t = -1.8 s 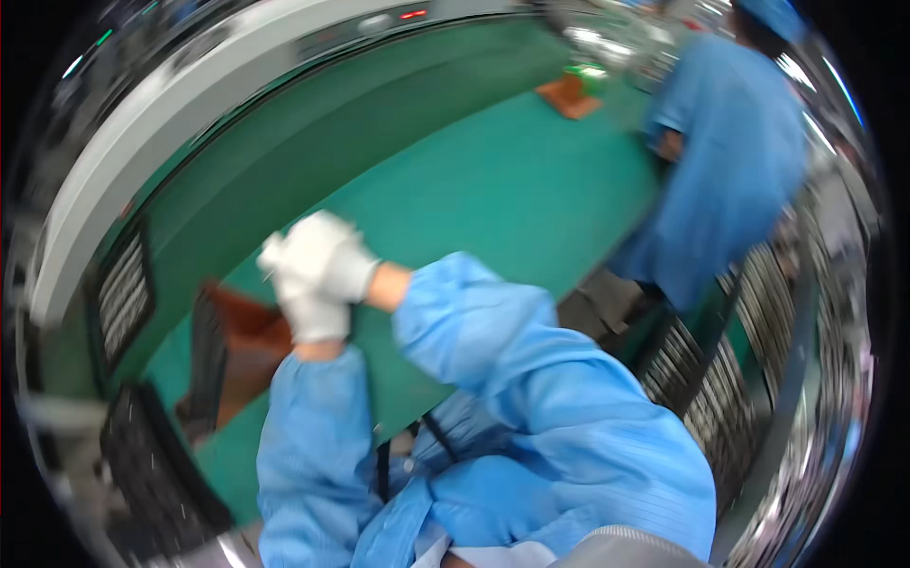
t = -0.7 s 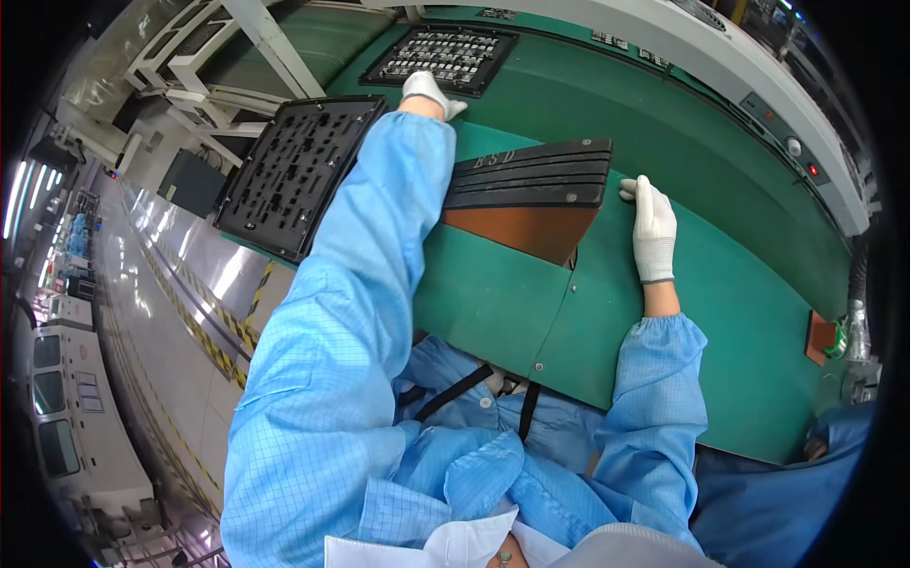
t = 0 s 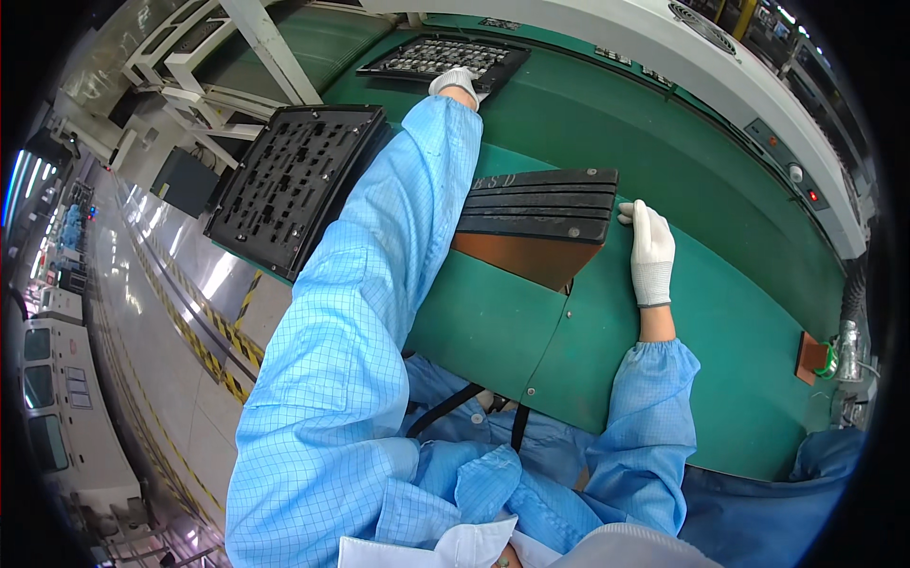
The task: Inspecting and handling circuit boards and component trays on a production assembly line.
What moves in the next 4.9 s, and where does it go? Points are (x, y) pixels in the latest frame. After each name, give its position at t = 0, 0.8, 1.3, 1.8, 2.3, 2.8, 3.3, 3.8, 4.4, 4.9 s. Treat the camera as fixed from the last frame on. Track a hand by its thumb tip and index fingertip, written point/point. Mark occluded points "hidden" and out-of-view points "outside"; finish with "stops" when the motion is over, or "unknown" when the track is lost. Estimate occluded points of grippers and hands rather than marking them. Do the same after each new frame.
black carrier tray: (444, 61) (399, 99) (280, 177) (299, 172) (292, 184) (295, 184) (302, 180) stops
full circuit board panel: (444, 57) (395, 81) (279, 167) (298, 163) (288, 179) (289, 176) (298, 173) stops
left hand: (470, 85)/(472, 79) (304, 132)/(291, 115) (198, 208)/(199, 208) (214, 190)/(224, 196) (220, 184)/(222, 187) (219, 176)/(224, 181) (237, 247)/(240, 213) (227, 239)/(228, 221) (233, 188)/(226, 180) (260, 149)/(255, 136)
right hand: (636, 208)/(624, 209) (639, 207)/(627, 207) (672, 187)/(648, 172) (362, 213)/(377, 213) (304, 252)/(330, 274) (304, 246)/(336, 264) (302, 262)/(300, 212) (306, 228)/(304, 202) (333, 181)/(343, 169) (377, 103)/(389, 99)

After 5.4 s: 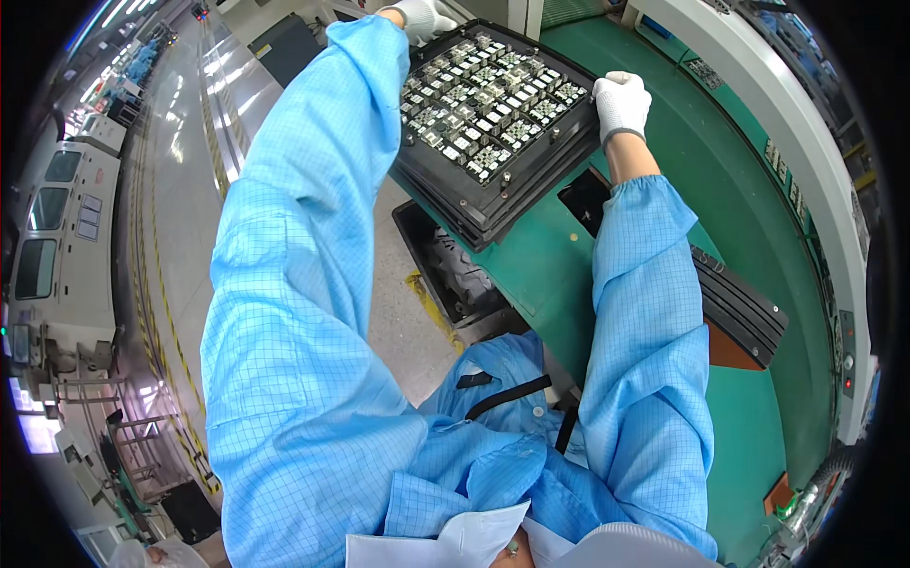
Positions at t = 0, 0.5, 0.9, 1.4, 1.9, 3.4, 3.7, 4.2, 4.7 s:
full circuit board panel: (486, 102) (486, 102) (486, 102) (486, 102) (486, 102) (496, 104) (496, 105) (498, 89) (521, 40)
left hand: (452, 32)/(449, 27) (473, 21)/(469, 16) (525, 49)/(525, 38) (521, 44)/(517, 37) (466, 130)/(461, 116) (436, 124)/(424, 112) (433, 126)/(420, 116) (431, 103)/(420, 89) outside
right hand: (594, 78)/(604, 78) (574, 147)/(581, 139) (558, 185)/(562, 178) (547, 195)/(552, 191) (546, 191)/(548, 189) (559, 179)/(560, 174) (563, 175)/(562, 169) (496, 168)/(511, 133) (578, 57)/(591, 44)

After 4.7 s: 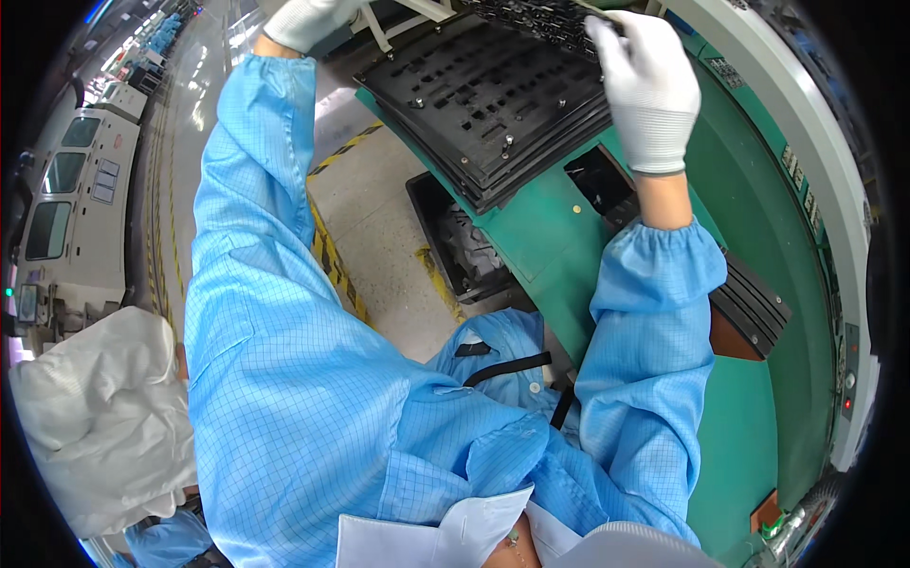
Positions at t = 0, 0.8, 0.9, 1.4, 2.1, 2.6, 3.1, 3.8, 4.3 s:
full circuit board panel: (533, 17) (714, 178) (722, 199) (717, 191) (719, 187) (726, 192) (733, 178) (749, 201) (759, 221)
left hand: outside (725, 72)/(727, 21) (748, 123)/(757, 77) (739, 135)/(751, 106) (744, 133)/(763, 110) (757, 143)/(779, 113) (755, 144)/(771, 107) (765, 134)/(748, 94) (792, 63)/(788, 61)

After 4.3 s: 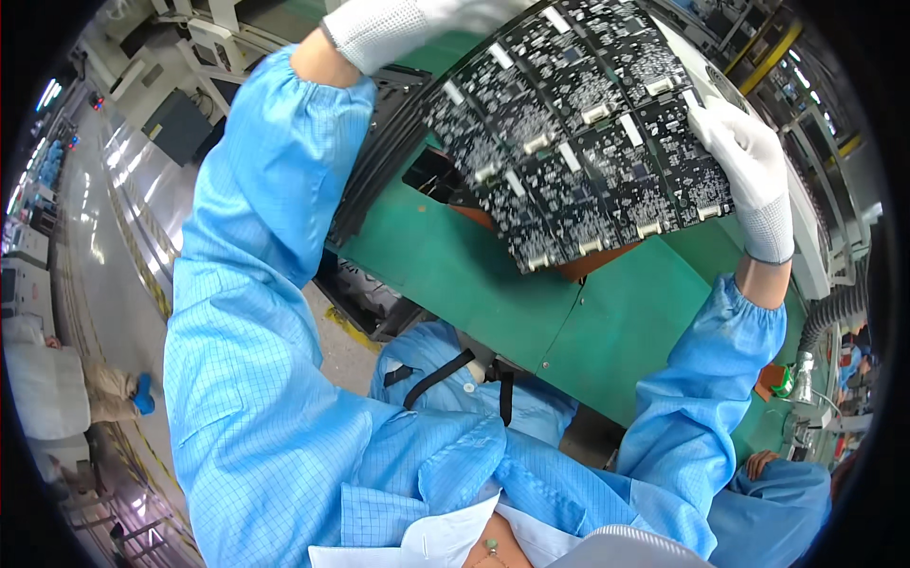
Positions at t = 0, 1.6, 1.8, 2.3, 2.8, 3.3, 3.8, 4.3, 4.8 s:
full circuit board panel: (583, 135) (558, 128) (559, 124) (564, 107) (550, 121) (529, 139) (527, 261) (566, 216) (683, 339)
left hand: outside (458, 201)/(472, 200) (467, 218)/(478, 211) (479, 222)/(487, 224) (456, 234)/(472, 227) (435, 220)/(458, 222) (408, 242)/(443, 233) (447, 159)/(464, 131) (698, 299)/(702, 274)
right hand: (704, 121)/(698, 128) (643, 83)/(665, 105) (650, 80)/(654, 78) (645, 85)/(644, 85) (622, 74)/(633, 87) (613, 125)/(629, 118) (617, 319)/(602, 273) (741, 300)/(767, 238) (738, 316)/(743, 295)

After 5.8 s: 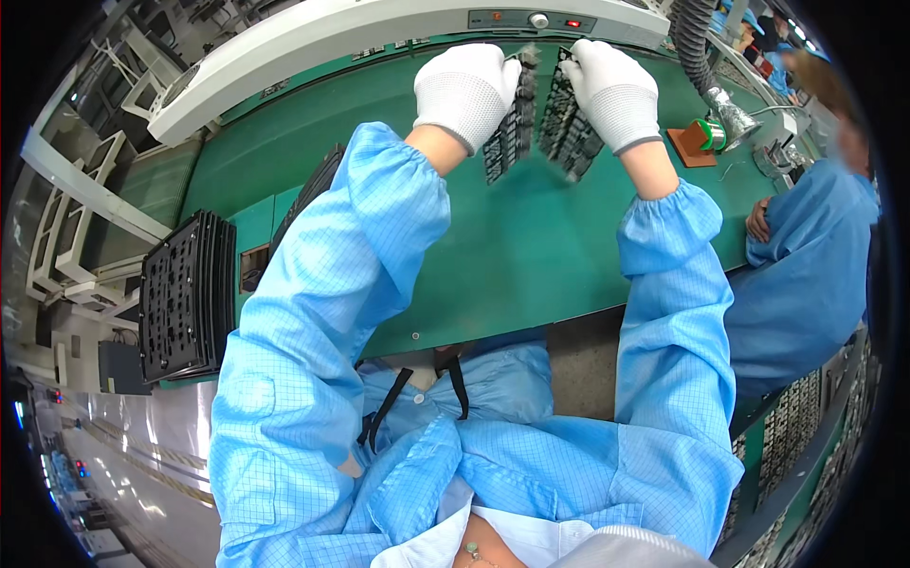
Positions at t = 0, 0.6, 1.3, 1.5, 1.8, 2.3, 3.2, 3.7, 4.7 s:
half circuit board panel: (569, 121) (529, 74) (748, 181) stops
half circuit board panel: (512, 125) (533, 163) (496, 203) (490, 162) (443, 110) (457, 106) stops
left hand: (514, 68)/(490, 79) (517, 177)/(499, 180) (531, 247)/(536, 215) (511, 261)/(512, 184) (517, 317)/(529, 288) (527, 337)/(533, 316) (511, 333)/(525, 313) stops
right hand: (569, 66)/(582, 61) (539, 80)/(543, 79) (566, 195)/(542, 193) (552, 175)/(534, 160) (472, 112)/(470, 96) (442, 165)/(443, 157) (414, 209)/(410, 204) (409, 219)/(407, 213) (408, 219)/(406, 212)

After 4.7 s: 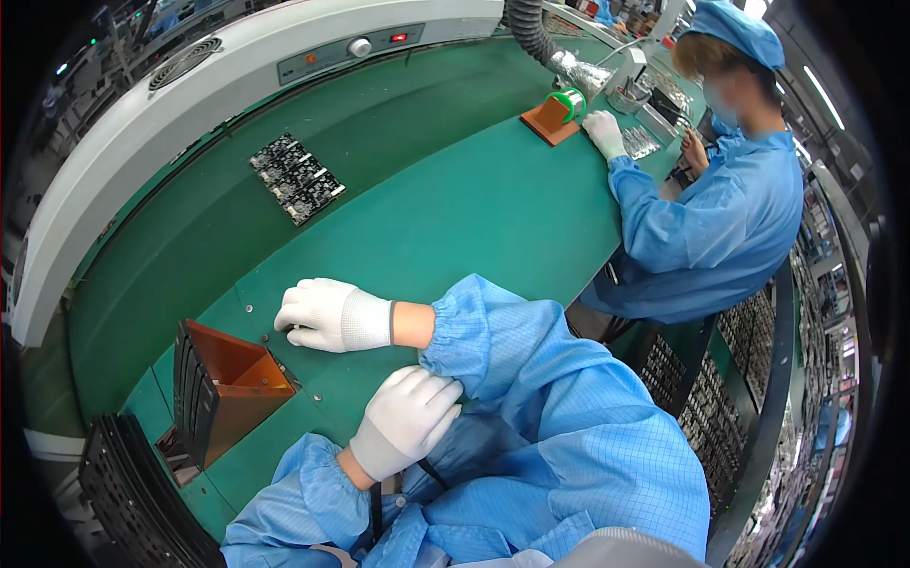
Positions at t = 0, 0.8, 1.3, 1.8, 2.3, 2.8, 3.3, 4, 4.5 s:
right hand: (293, 338)/(286, 329) (293, 336)/(286, 328) (290, 338)/(284, 332) (286, 339)/(282, 333) (286, 339)/(280, 334) (279, 342)/(273, 335) (274, 340)/(269, 336) (267, 340)/(264, 334) (265, 338)/(261, 334)

